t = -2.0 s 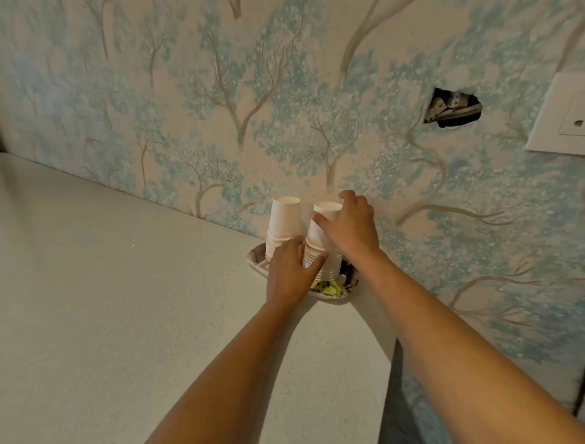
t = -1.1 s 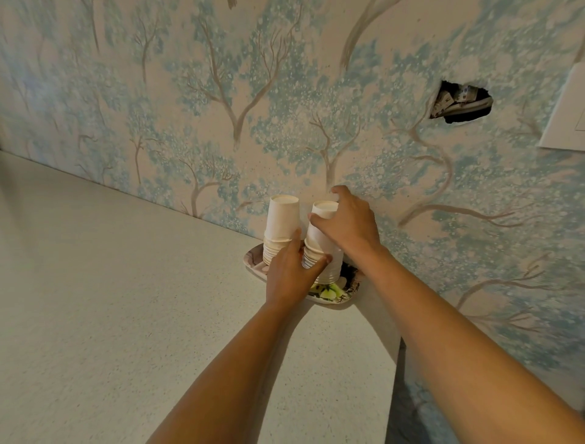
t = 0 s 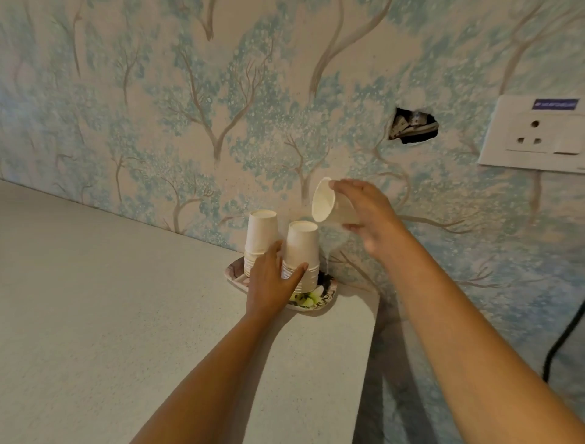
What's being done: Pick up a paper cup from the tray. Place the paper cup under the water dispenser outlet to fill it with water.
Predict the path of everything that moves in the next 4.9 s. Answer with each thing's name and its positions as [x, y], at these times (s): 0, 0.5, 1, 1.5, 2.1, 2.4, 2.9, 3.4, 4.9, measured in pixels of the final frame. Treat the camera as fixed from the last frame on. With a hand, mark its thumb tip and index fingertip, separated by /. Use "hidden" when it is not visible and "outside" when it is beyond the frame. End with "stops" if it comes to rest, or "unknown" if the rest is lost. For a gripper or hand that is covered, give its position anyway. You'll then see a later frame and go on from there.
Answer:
white paper cup: [335, 202] [345, 249] [350, 329] outside hidden hidden hidden outside outside
left hand: [307, 263]/[281, 240] [361, 261]/[329, 229] [383, 329]/[332, 277] unknown
right hand: [329, 183]/[337, 183] [360, 221]/[336, 232] [374, 345]/[347, 304] unknown

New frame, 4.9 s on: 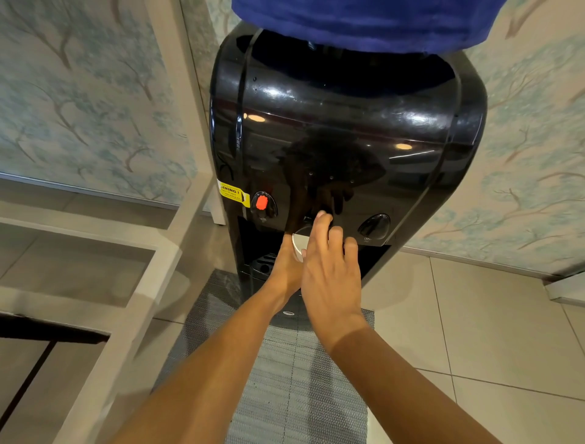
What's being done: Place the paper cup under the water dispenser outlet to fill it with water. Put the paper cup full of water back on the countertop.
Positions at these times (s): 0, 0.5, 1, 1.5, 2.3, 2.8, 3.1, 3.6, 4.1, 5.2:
white paper cup: [303, 246] [302, 246] [300, 245] [300, 245] [301, 247] [311, 256] [293, 273] [208, 260] hidden hidden
left hand: [325, 245]/[308, 232] [323, 244]/[308, 232] [325, 246]/[307, 233] [325, 246]/[308, 230] [329, 251]/[312, 239] [330, 278]/[311, 243] [311, 297]/[294, 254] [238, 286]/[203, 230] unknown
right hand: [314, 267]/[323, 225] [312, 267]/[324, 224] [313, 265]/[323, 222] [313, 263]/[323, 221] [314, 270]/[324, 223] [334, 278]/[343, 252] [295, 303]/[310, 271] [206, 300]/[214, 236] unknown

